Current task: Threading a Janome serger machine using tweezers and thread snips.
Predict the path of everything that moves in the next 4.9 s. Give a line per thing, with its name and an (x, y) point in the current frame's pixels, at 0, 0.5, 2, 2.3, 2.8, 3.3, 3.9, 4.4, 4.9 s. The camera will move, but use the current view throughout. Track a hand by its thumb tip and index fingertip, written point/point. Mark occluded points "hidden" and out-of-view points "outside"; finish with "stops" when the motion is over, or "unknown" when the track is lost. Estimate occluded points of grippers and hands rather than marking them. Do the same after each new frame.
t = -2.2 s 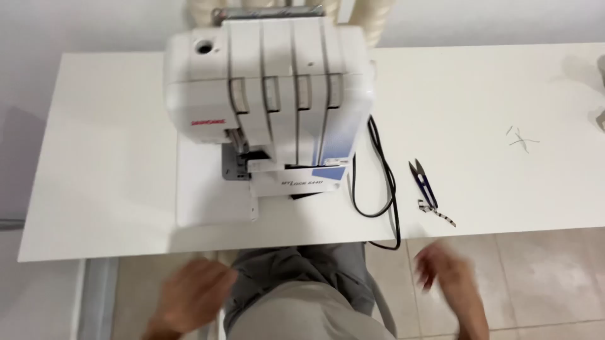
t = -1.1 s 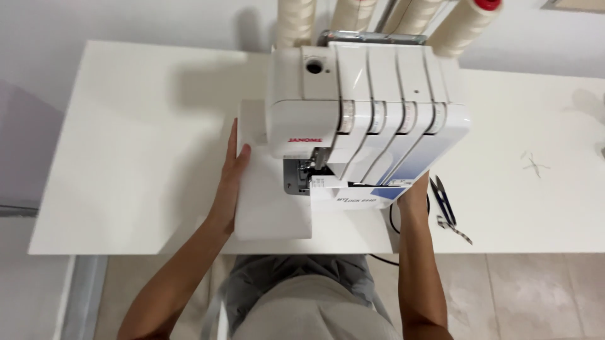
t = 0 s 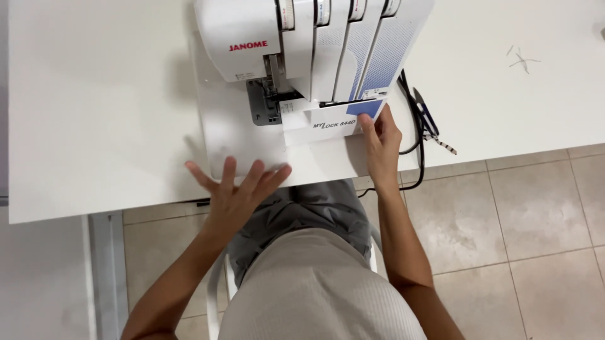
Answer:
serger's hinged front cover: (333, 121) (333, 121) (333, 121) (333, 121) (333, 121) (333, 121) (333, 121) (337, 127) (342, 143)
left hand: (249, 166)/(281, 166) (271, 168)/(284, 168) (271, 172)/(284, 168) (273, 174)/(283, 171) (269, 184)/(279, 173) (208, 103)/(197, 74) outside/(266, 9) (200, 4)/outside (239, 99)/(234, 68)
right hand: (360, 113)/(363, 102) (368, 126)/(380, 112) (337, 172)/(341, 151) (342, 169)/(344, 154) (393, 85)/(380, 81) (398, 88)/(386, 84) (397, 95)/(382, 85) (370, 130)/(380, 103) (370, 152)/(385, 128)

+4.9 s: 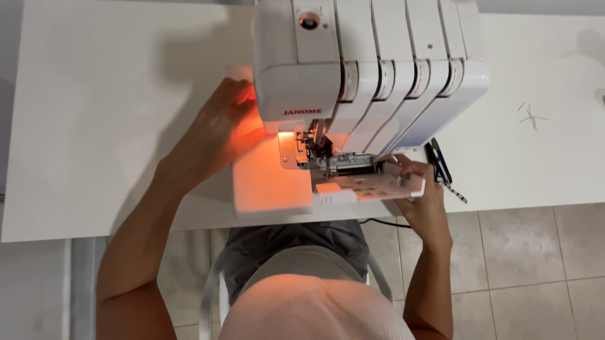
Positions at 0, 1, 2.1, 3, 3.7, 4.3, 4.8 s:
serger's hinged front cover: (369, 187) (366, 207) stops
dark thread chain end: (267, 117) (270, 139) (256, 130) (257, 133) (256, 136) stops
tension dial with green marks: (454, 76) (454, 76) (465, 81) (474, 74) stops
tension dial with red marks: (421, 77) (421, 77) (421, 77) (430, 75) (432, 79) (433, 83) (436, 74)
tension dial with blue marks: (386, 79) (386, 79) (386, 79) (386, 79) (405, 80) stops
left hand: (271, 135)/(271, 104) (264, 143)/(251, 140) (244, 129)/(238, 127) (243, 134)/(238, 130) (244, 138)/(238, 132) (243, 136)/(235, 134) (236, 131)/(232, 131)
right hand: (388, 190)/(408, 170) (405, 122)/(403, 130) (435, 95)/(465, 49) (421, 143)/(416, 110) (369, 139)/(401, 80) (416, 105)/(438, 55) (428, 108)/(426, 101)

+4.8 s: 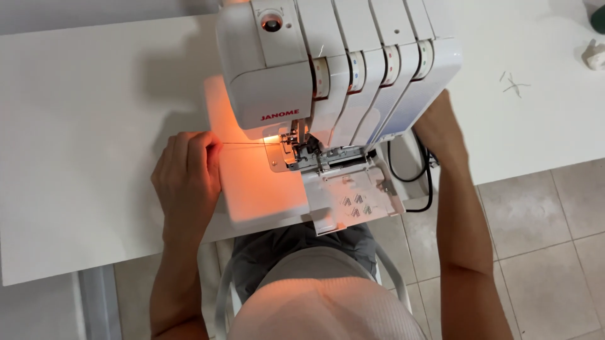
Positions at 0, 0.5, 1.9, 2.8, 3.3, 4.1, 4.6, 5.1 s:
dark blue thread snips: hidden hidden (428, 136) (428, 136) (428, 136) (447, 139) (458, 143) (246, 168)
dark thread chain end: (230, 144) (228, 135) hidden (260, 136) (263, 139) (213, 152) (209, 162) (171, 169)
left hand: (214, 141)/(208, 143) (208, 135)/(205, 136) (260, 143)/(247, 137) (251, 133)/(243, 131) (238, 145)/(231, 145) (201, 148)/(198, 150) (236, 150)/(223, 150) (229, 162)/(216, 162)
right hand: (405, 94)/(403, 86) (399, 118)/(391, 106) (443, 110)/(437, 111) (400, 110)/(396, 96) (444, 102)/(444, 99) (446, 146)/(449, 133) (476, 144)/(465, 137) (256, 184)/(274, 177)

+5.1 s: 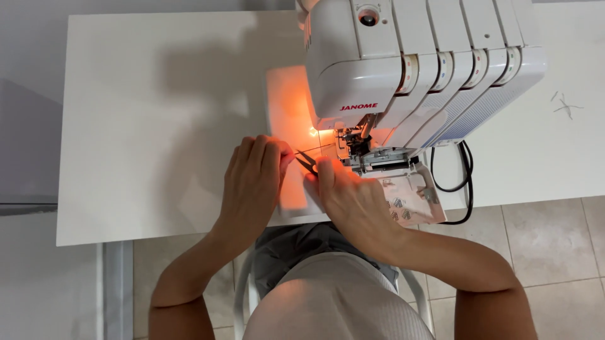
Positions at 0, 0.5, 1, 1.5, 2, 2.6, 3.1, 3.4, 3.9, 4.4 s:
dark blue thread snips: (310, 164) (306, 164) (309, 165) (406, 180) (495, 194) (545, 136) (502, 153) (503, 163) stops
dark thread chain end: (296, 154) (290, 157) (287, 170) (312, 210) (482, 151) (577, 117) (564, 116) stops
long dark thread strand: hidden hidden (323, 151) (323, 151) hidden hidden (334, 156) (324, 159) (309, 161) (307, 156)
left hand: (292, 157)/(283, 155) (288, 160)/(280, 159) (281, 168)/(271, 167) (303, 216)/(298, 209) (325, 185)/(331, 177) (314, 157)/(307, 153) (304, 159)/(297, 155) (296, 163)/(291, 161) stops
right hand: (311, 181)/(331, 176) (310, 183)/(327, 177) (307, 181)/(327, 176) (327, 225)/(314, 199) (489, 187)/(493, 189) (538, 127)/(539, 126) (490, 152)/(500, 143) (507, 163)/(505, 171) (350, 158)/(358, 152) (346, 144)/(358, 157)

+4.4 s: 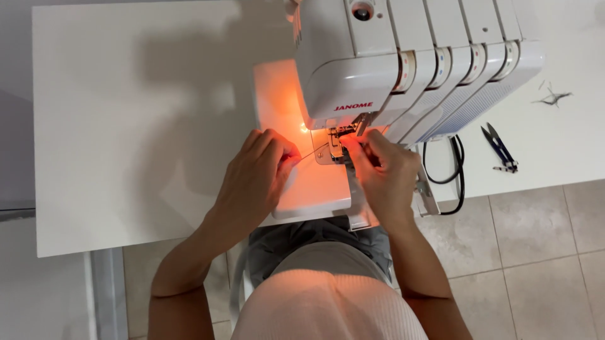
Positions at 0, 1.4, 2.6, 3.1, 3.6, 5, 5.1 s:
dark thread strand: hidden hidden (92, 156) (54, 195) (170, 146) hidden hidden
long dark thread strand: (311, 153) (247, 153) (192, 145) (243, 160) stops
left hand: (295, 162)/(289, 160) (177, 165)/(173, 164) (41, 163)/(47, 171) (11, 202)/(14, 206) (193, 189)/(188, 182) (230, 148)/(227, 130) (245, 151)/(235, 130)
right hand: (348, 138)/(361, 151) (411, 241)/(403, 217) (419, 269)/(407, 225) (423, 258)/(408, 211) (367, 239)/(356, 204) (536, 102)/(530, 91) (538, 120)/(527, 109)

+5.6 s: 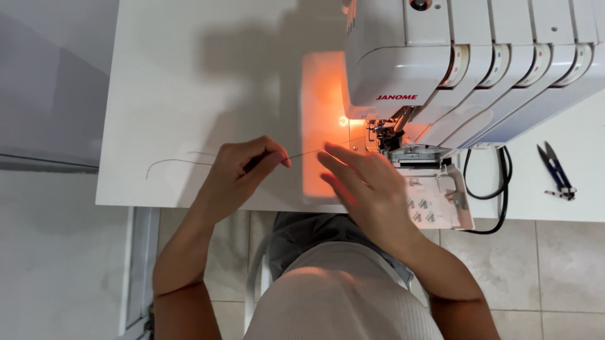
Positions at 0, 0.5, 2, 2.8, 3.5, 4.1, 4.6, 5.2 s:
long dark thread strand: (298, 155) (281, 161) (258, 134) (197, 104) (147, 94) stops
long dark thread strand: (184, 161) (157, 160) (256, 155) (256, 155) (256, 155) (270, 130) (234, 128) (225, 128)
left hand: (280, 155)/(281, 164) (264, 155)/(269, 160) (186, 111)/(196, 138) (45, 90)/(60, 101) (121, 77)/(112, 75) (257, 137)/(260, 152) (150, 125)/(163, 137) (129, 122)/(144, 148)
right hand: (330, 178)/(326, 156) (293, 168)/(286, 154) (410, 146)/(413, 149) (405, 146)/(407, 151) (411, 162)/(416, 160) (412, 165)/(416, 166) (410, 167)/(414, 167) (403, 166)/(408, 168)

